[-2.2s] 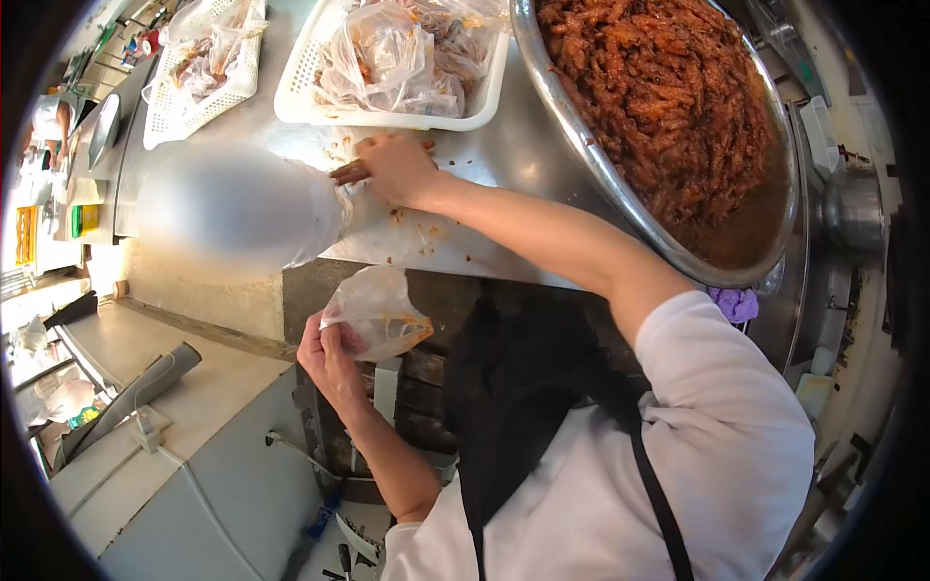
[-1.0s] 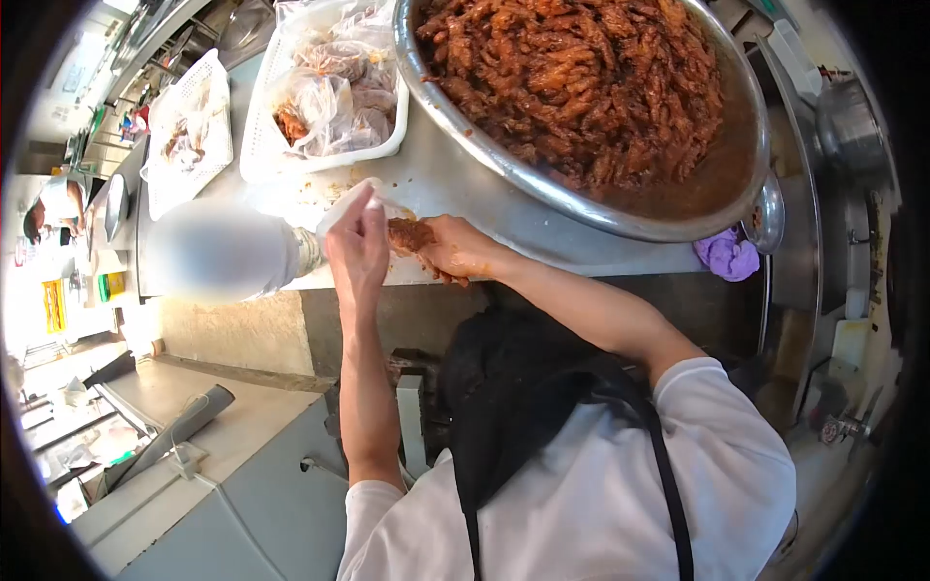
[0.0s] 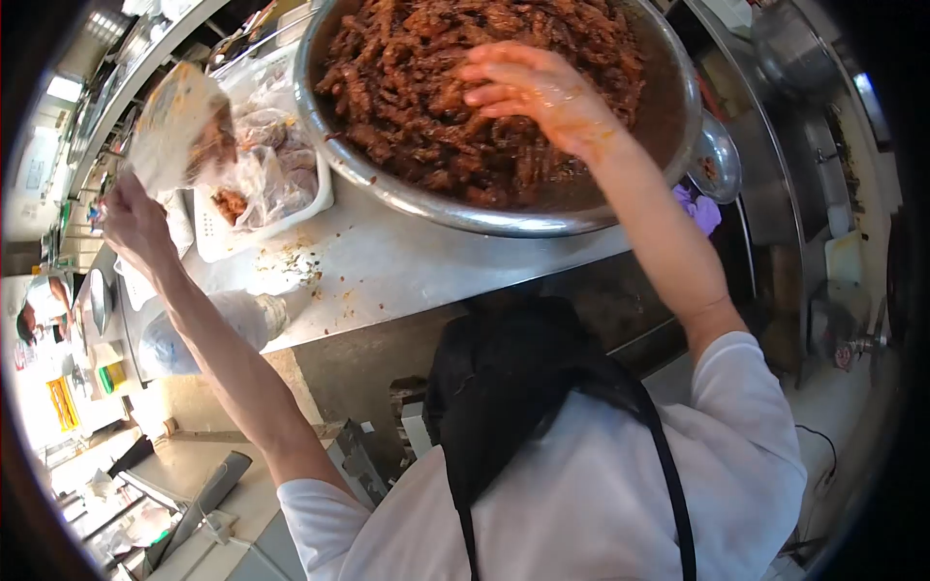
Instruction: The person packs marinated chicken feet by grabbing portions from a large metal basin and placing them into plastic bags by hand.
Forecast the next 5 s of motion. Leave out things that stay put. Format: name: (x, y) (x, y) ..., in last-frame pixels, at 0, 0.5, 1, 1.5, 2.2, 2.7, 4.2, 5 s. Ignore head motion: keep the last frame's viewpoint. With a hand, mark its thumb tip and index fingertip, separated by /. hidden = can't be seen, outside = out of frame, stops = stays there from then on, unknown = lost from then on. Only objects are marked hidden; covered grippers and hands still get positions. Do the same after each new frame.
purple cloth: (697, 211) (697, 211) (680, 224) (293, 270) (302, 273) (301, 273) (678, 190) (678, 190)
clear plastic bag: (182, 128) (242, 124) stops
left hand: (134, 175)/(132, 179) (569, 281)/(567, 269) (669, 233)/(661, 209) (299, 287)/(264, 290) (311, 279)/(294, 274) (289, 279)/(283, 281) (412, 233)/(442, 214) (324, 173)/(354, 158)
right hand: (493, 61)/(473, 59) (656, 58)/(651, 53) (705, 92)/(690, 78) (627, 70)/(606, 59) (608, 94)/(591, 82) (647, 97)/(626, 82) (600, 79)/(588, 110) (514, 36)/(475, 38)

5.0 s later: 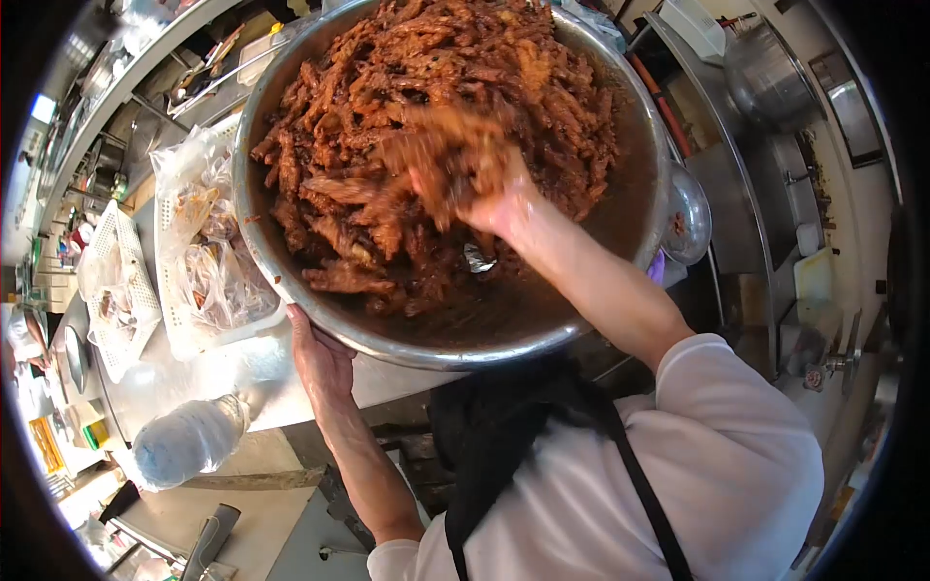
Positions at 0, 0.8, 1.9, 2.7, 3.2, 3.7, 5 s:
clear plastic bag: hidden hidden (344, 383) (329, 391) (310, 369) (234, 343) (204, 240)
handful of chicken feet: hidden hidden (529, 245) (524, 278) (332, 420) (283, 411) hidden
left hand: (282, 308)/(311, 284) (133, 469)/(120, 462) (272, 357)/(286, 358) (316, 431)/(301, 426) (288, 443)/(273, 428) (167, 387)/(160, 367) (154, 542)/(136, 531)
right hand: (477, 130)/(433, 136) outside/(501, 16) (530, 261)/(516, 244) (521, 292)/(519, 269) (301, 418)/(305, 420) (380, 264)/(368, 243) (497, 283)/(482, 265)

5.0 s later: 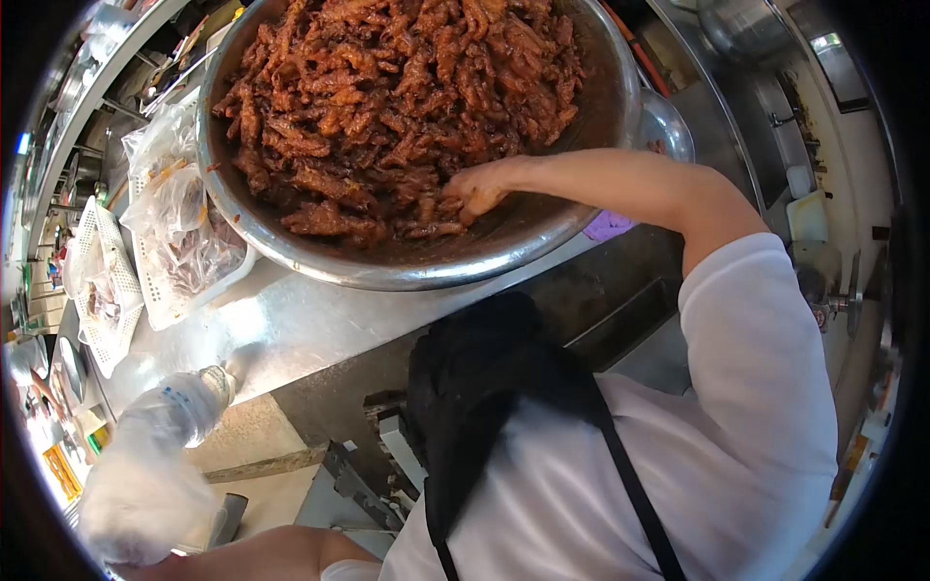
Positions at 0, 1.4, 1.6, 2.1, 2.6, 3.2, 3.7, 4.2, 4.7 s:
clear plastic bag: (142, 494) (253, 349) (235, 354) (114, 266) (176, 229) stops
handful of chicken feet: (453, 208) (280, 354) (244, 361) (147, 237) hidden hidden hidden hidden hidden
clear plastic bag: hidden hidden hidden hidden hidden hidden (197, 482) (303, 309) (300, 313)
handful of chicken feet: hidden hidden hidden hidden hidden (473, 187) (493, 192) (474, 197) (465, 217)
left hand: (131, 518)/(117, 511) (241, 382)/(248, 377) (215, 394)/(206, 384) (111, 326)/(101, 327) (115, 445)/(107, 453) (116, 438)/(107, 436) (155, 471)/(151, 454) (256, 303)/(240, 303) (290, 337)/(284, 343)
right hand: (470, 213)/(454, 198) (248, 355)/(257, 360) (221, 360)/(226, 360) (368, 167)/(363, 166) (430, 171)/(434, 163) (456, 194)/(469, 183) (495, 200)/(497, 191) (461, 208)/(467, 195) (462, 230)/(464, 217)

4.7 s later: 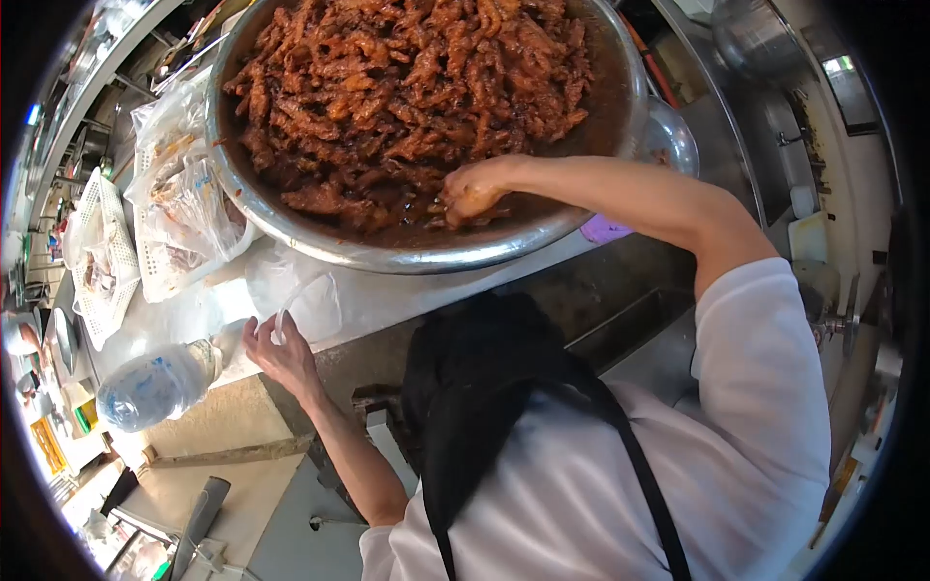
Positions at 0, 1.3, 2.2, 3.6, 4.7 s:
clear plastic bag: (294, 293) (222, 335) (213, 216) stops
handful of chicken feet: (465, 209) (243, 343) hidden hidden hidden
clear plastic bag: hidden hidden hidden (303, 326) (250, 343)
handful of chicken feet: hidden hidden (490, 189) (496, 192) (275, 331)
left hand: (282, 317)/(275, 323) (171, 325)/(161, 312) (105, 397)/(96, 394) (239, 304)/(221, 312) (237, 359)/(236, 350)
right hand: (462, 221)/(464, 209) (183, 273)/(197, 276) (499, 199)/(491, 191) (493, 202)/(495, 192) (231, 315)/(236, 320)

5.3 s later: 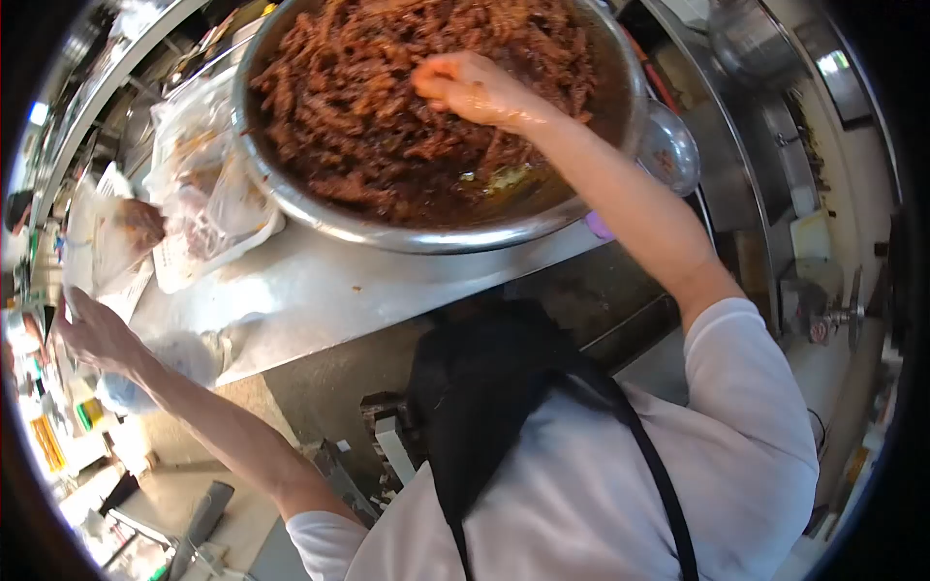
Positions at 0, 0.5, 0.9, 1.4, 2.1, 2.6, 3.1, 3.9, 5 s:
clear plastic bag: (110, 244) (153, 243) stops
clear plastic bag: hidden hidden (116, 410) (269, 361) (327, 294) (327, 297) (316, 308) (305, 294) (333, 297)
handful of chicken feet: hidden hidden hidden hidden hidden (532, 168) (520, 169) (534, 180) (506, 190)
left hand: (84, 287)/(69, 293) (110, 371)/(99, 378) (79, 422)/(74, 419) (170, 347)/(177, 335) (343, 321)/(290, 317) (334, 343)/(307, 329) (292, 345)/(285, 342) (281, 325)/(281, 320) (297, 320)/(294, 317)
right hand: (418, 93)/(427, 98) (527, 165)/(519, 162) (480, 135)/(499, 132) (536, 156)/(536, 153) (512, 159)/(502, 151) (538, 173)/(533, 167) (514, 167)/(512, 158) (508, 191)/(510, 181) (501, 214)/(499, 195)

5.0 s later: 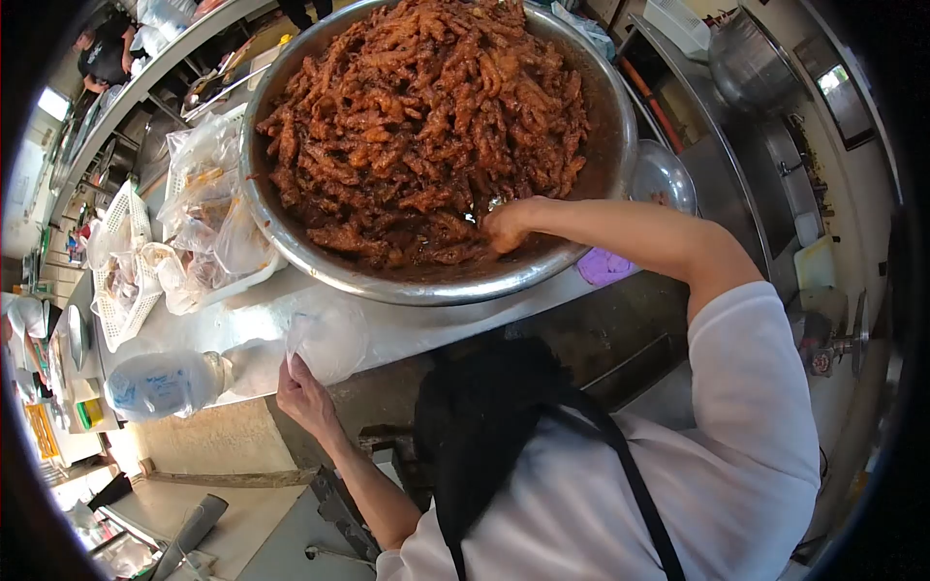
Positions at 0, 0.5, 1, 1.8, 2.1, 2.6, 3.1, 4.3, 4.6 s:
clear plastic bag: (327, 337) (298, 327) (255, 322) (192, 198) stops
handful of chicken feet: (497, 240) (419, 262) (286, 352) (184, 197) stops
left hand: (293, 357)/(290, 353) (260, 364)/(254, 352) (189, 329)/(187, 315) (293, 291)/(292, 282) (343, 292)/(378, 284) (344, 285)/(382, 274) (340, 285)/(375, 264) (306, 282)/(338, 262) (307, 282)/(342, 264)
right hand: (489, 265)/(490, 244) (350, 280)/(365, 284) (231, 301)/(238, 310) (575, 108)/(575, 88) (585, 151)/(573, 133) (493, 153)/(467, 170) (438, 46)/(420, 53) (376, 195)/(372, 200) (465, 129)/(468, 129)

